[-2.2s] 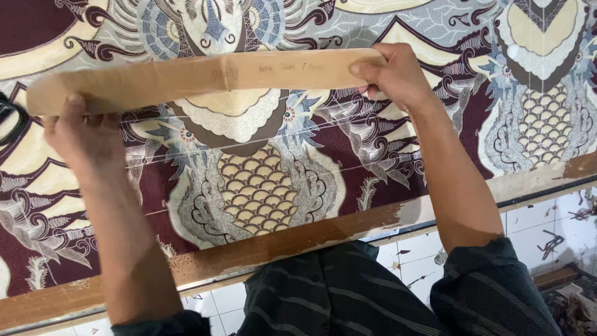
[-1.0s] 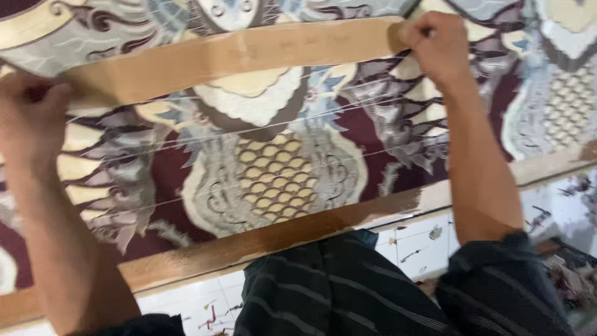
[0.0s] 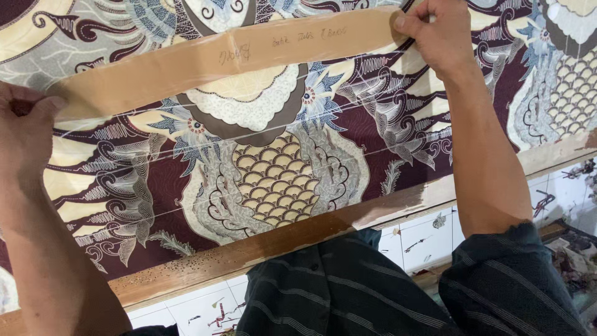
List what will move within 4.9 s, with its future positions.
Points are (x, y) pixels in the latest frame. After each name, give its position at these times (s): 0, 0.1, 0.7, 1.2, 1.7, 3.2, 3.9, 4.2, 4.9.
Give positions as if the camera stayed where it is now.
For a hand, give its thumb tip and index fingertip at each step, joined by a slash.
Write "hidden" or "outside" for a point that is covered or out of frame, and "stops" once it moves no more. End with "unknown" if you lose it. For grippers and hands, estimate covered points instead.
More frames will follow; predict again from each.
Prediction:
long narrow cardboard collar template: (231, 54) (234, 54) (228, 59) (223, 58) (212, 40) (292, 17) stops
small white tailor's chalk: hidden hidden hidden hidden hidden (158, 33) (118, 41) (150, 33) (131, 26)
right hand: (400, 25)/(408, 26) (400, 25)/(408, 27) (397, 30)/(404, 32) (394, 28)/(402, 31) (397, 13)/(409, 13) (170, 30)/(153, 20) (128, 40)/(130, 37) (166, 32)/(161, 29) (143, 24)/(142, 21)

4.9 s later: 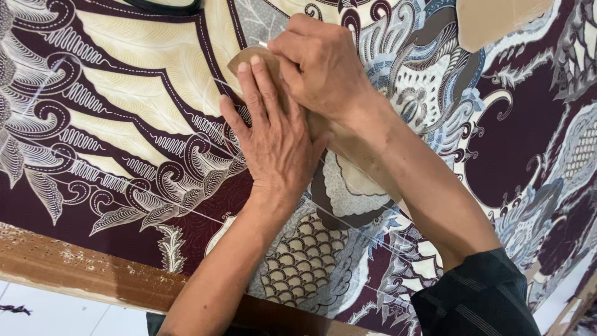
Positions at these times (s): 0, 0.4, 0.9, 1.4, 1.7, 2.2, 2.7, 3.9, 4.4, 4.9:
small white tailor's chalk: (264, 44) (249, 46) hidden hidden hidden hidden hidden hidden hidden hidden
left hand: (331, 135)/(287, 68) (328, 135)/(286, 67) (332, 135)/(294, 80) (298, 64)/(269, 63) (300, 50)/(284, 50) (305, 52)/(282, 46) (270, 76)/(254, 62) (324, 132)/(343, 129) (313, 127)/(338, 137) (318, 133)/(337, 137)
right hand: (277, 52)/(276, 49) (264, 54)/(266, 50) (237, 66)/(239, 62) (281, 84)/(279, 72) (268, 71)/(258, 52) (301, 110)/(296, 96) (302, 109)/(299, 107) (310, 148)/(313, 141) (289, 143)/(293, 135) (308, 150)/(311, 140)

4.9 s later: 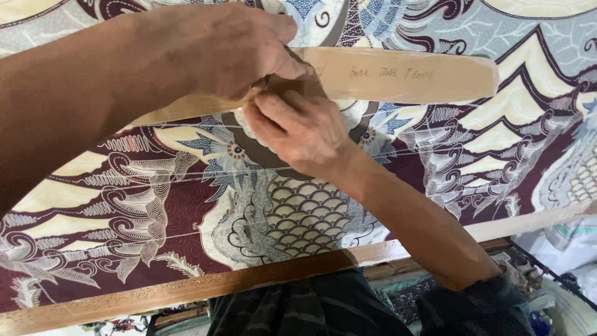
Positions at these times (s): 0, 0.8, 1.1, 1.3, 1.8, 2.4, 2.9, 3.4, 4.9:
left hand: (260, 90)/(299, 77) (207, 82)/(273, 71) (183, 80)/(242, 71) (138, 93)/(207, 74) (173, 98)/(208, 69) (92, 123)/(136, 80) (172, 104)/(181, 74) (256, 128)/(263, 65) (104, 93)/(25, 56)
right hand: (257, 120)/(248, 110) (314, 96)/(309, 83) (310, 91)/(303, 81) (312, 91)/(303, 82) (261, 101)/(252, 93) (238, 97)/(225, 91) (285, 82)/(286, 74) (279, 87)/(278, 74) (241, 59)/(226, 45)

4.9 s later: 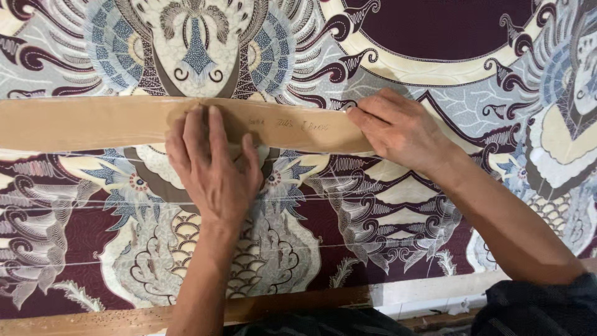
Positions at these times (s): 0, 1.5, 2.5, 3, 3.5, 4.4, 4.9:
long narrow cardboard collar template: (191, 121) (191, 121) (452, 257) outside (510, 196) outside outside
small white tailor's chalk: hidden hidden (528, 248) outside hidden hidden (496, 68)
left hand: (248, 138)/(212, 108) (302, 156)/(263, 132) (462, 252)/(443, 235) outside (388, 238)/(384, 217) outside outside
right hand: (356, 123)/(350, 112) (285, 135)/(275, 123) (516, 255)/(522, 254) outside (498, 209)/(503, 201) (558, 193)/(581, 178) (484, 44)/(491, 47)

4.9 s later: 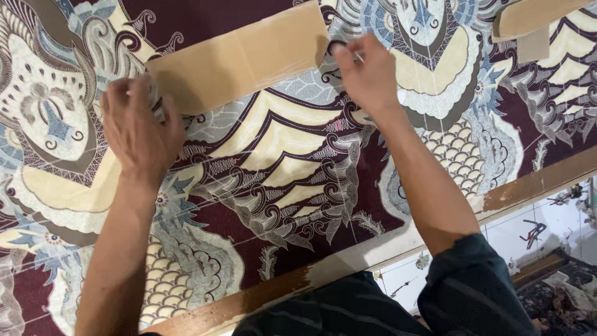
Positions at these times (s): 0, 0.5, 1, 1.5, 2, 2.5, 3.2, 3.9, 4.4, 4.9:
small white tailor's chalk: (358, 57) (340, 45) (335, 41) (343, 36) (344, 40) (347, 38) stops
left hand: (171, 99)/(152, 79) (155, 79)/(141, 78) (155, 81)/(143, 80) (154, 81)/(147, 80) (156, 83)/(146, 84) (154, 81)/(150, 82) (158, 80)/(148, 86) (160, 78)/(150, 82) (159, 80)/(152, 83) (165, 82)/(154, 86)
right hand: (337, 49)/(349, 46) (318, 50)/(329, 55) (314, 47)/(328, 48) (319, 43)/(329, 44) (325, 51)/(335, 51) (326, 47)/(336, 46) (326, 43)/(336, 45) (325, 46)/(334, 47) (328, 46)/(337, 47) (328, 45)/(339, 45)

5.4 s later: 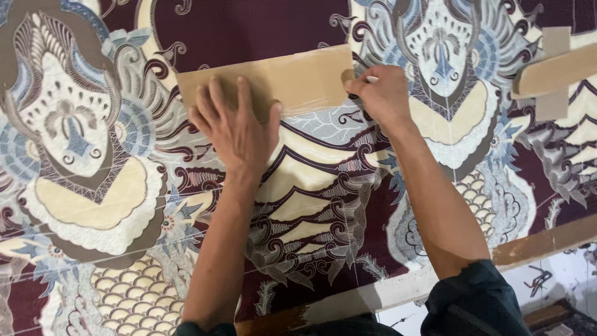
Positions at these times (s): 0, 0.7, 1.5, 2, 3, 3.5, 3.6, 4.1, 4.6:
small white tailor's chalk: (372, 79) (376, 83) (194, 67) (187, 64) (266, 48) (309, 39) (313, 37) (334, 30) (353, 23)
left hand: (275, 107)/(240, 82) (284, 108)/(247, 84) (291, 120)/(262, 88) (291, 113)/(270, 83) (289, 100)/(237, 64) (284, 85)/(237, 58) (285, 94)/(248, 59) (296, 95)/(287, 52) (324, 87)/(331, 42)
right hand: (350, 85)/(357, 86) (359, 83)/(366, 82) (195, 67)/(196, 59) (187, 66)/(188, 60) (206, 62)/(198, 58) (318, 38)/(306, 34) (319, 36)/(308, 31) (328, 35)/(313, 28) (355, 29)/(358, 12)

